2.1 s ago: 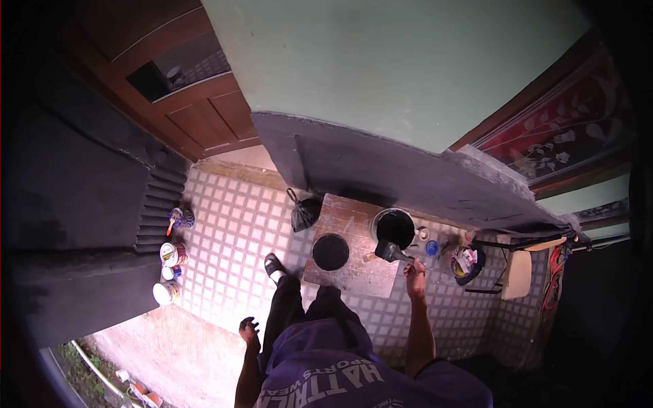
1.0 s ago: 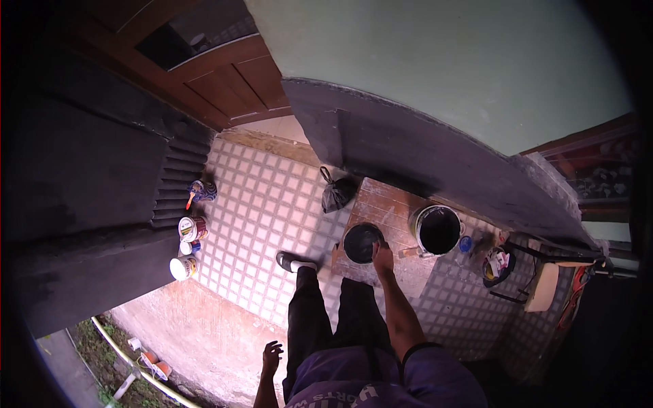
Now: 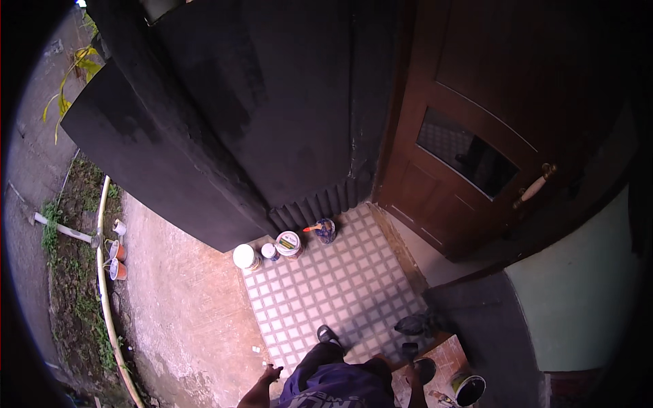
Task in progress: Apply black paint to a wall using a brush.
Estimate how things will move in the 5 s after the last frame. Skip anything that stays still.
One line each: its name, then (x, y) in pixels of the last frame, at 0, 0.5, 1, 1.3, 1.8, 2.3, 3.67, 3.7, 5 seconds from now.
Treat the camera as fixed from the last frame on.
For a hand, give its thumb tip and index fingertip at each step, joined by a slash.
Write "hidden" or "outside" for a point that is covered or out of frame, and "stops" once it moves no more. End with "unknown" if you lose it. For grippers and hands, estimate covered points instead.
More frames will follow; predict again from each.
wide paintbrush with black-stained bristles and red-tipped wooden handle: (410, 355) (403, 275) (374, 176) (362, 181) (347, 162) (349, 168) (354, 199) (356, 202) (349, 195)
left hand: (284, 368)/(271, 364) (272, 209)/(268, 196) (292, 62)/(299, 52) (310, 43)/(318, 37) (316, 48)/(314, 43) (320, 52)/(315, 45) (320, 50)/(318, 43) (320, 50)/(318, 42) (309, 261)/(311, 254)
right hand: (406, 366)/(405, 367) (404, 282)/(400, 288) (377, 184)/(376, 190) (361, 182)/(364, 192) (346, 161)/(345, 163) (348, 168)/(348, 170) (355, 197)/(357, 204) (355, 203)/(358, 210) (348, 193)/(350, 200)

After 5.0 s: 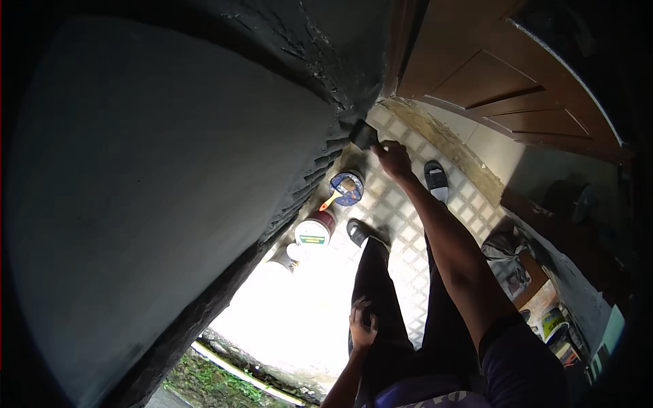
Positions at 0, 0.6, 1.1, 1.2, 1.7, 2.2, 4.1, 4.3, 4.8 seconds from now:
wide paintbrush with black-stained bristles and red-tipped wooden handle: (370, 141) (335, 100) (337, 102) (336, 101) (377, 118) (377, 151) (350, 171) (434, 190) (428, 181)
left hand: (372, 316)/(370, 305) (383, 316)/(380, 306) (381, 316)/(379, 308) (380, 317)/(378, 308) (383, 318)/(381, 310) (386, 319)/(383, 309) (387, 299)/(384, 289) (374, 290)/(371, 281) (381, 291)/(382, 287)
right hand: (368, 141)/(377, 146) (339, 113)/(337, 131) (344, 109)/(340, 127) (341, 110)/(336, 127) (373, 131)/(369, 141) (373, 155)/(376, 157) (363, 178)/(354, 160) (440, 208)/(437, 191) (458, 221)/(452, 184)

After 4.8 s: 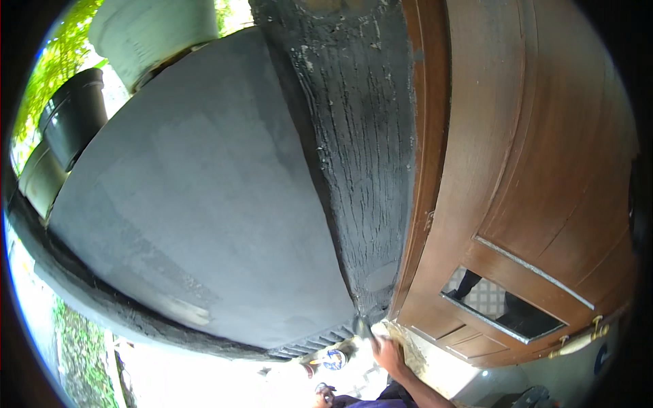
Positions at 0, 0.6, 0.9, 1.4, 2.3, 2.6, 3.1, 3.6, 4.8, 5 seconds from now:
wide paintbrush with black-stained bristles and red-tipped wooden handle: (368, 331) (343, 259) (389, 366) (414, 309) (326, 57) (351, 72) (369, 303) (367, 142) (388, 279) (417, 407)
left hand: (332, 393)/(333, 393) outside outside (269, 291)/(261, 278) (275, 237)/(274, 227) (277, 236)/(277, 226) (280, 232)/(279, 223) (273, 235)/(273, 225) (303, 311)/(302, 310) (327, 373)/(331, 366)
right hand: (372, 342)/(375, 336) (356, 286)/(355, 270) (391, 363)/(398, 362) (425, 313)/(425, 312) (344, 70)/(355, 59) (364, 59)/(368, 65) (370, 301)/(372, 296) (383, 150)/(378, 144) (393, 285)/(393, 290) (417, 406)/(418, 403)

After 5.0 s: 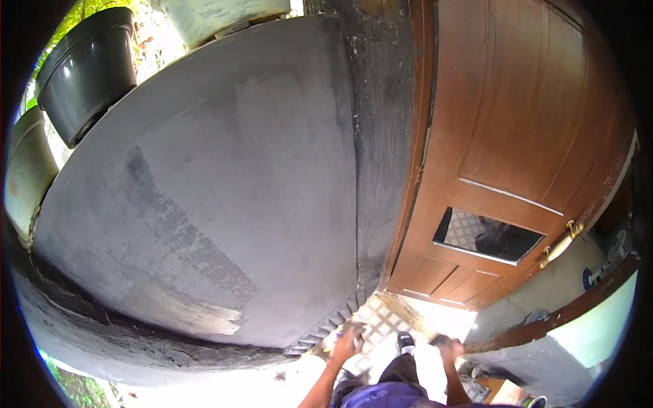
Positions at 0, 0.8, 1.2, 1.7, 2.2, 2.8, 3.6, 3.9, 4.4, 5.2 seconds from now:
wide paintbrush with black-stained bristles and red-tipped wooden handle: (443, 344) outside outside outside outside outside outside outside outside outside
left hand: (360, 340)/(362, 331) (314, 407)/(315, 401) outside outside/(411, 405) outside outside stops
right hand: (443, 343)/(442, 340) outside outside outside outside outside outside outside outside outside

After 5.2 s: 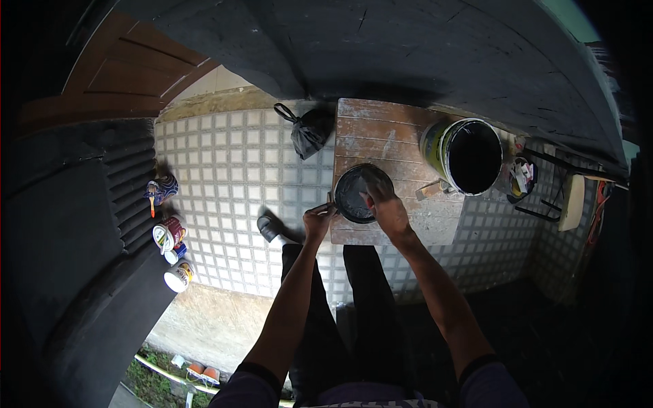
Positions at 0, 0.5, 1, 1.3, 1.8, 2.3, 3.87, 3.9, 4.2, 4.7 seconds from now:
wide paintbrush with black-stained bristles and red-tipped wooden handle: (367, 194) (374, 213) (253, 242) (197, 253) (135, 258) (97, 220) hidden hidden hidden hidden
left hand: (335, 208)/(334, 204) (329, 208)/(330, 207) (234, 291)/(240, 295) (212, 307)/(212, 304) (230, 323)/(229, 322) (210, 302)/(221, 305) unknown
right hand: (364, 201)/(368, 194) (379, 225)/(379, 218) (333, 243)/(329, 236) (219, 273)/(218, 257) (141, 275)/(139, 257) (97, 211)/(100, 206) unknown

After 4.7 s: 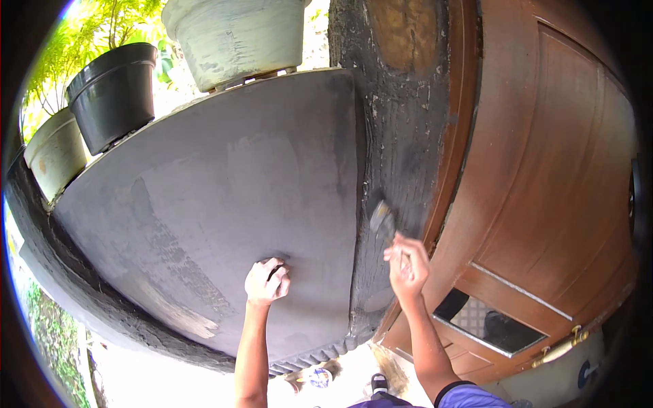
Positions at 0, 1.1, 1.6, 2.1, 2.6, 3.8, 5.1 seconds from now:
wide paintbrush with black-stained bristles and red-tipped wooden handle: (391, 233) (381, 347) (377, 346) (358, 340) (373, 335) (392, 216) (385, 318)
left hand: (281, 271)/(285, 270) (290, 277)/(292, 279) (330, 370)/(329, 368) (294, 352)/(292, 351) (298, 263)/(300, 268) (308, 265)/(308, 268) (322, 400)/(323, 391)
right hand: (396, 248)/(397, 245) (390, 343)/(389, 349) (397, 343)/(391, 344) (376, 349)/(368, 348) (386, 348)/(379, 337) (397, 230)/(388, 243) (385, 325)/(387, 317)

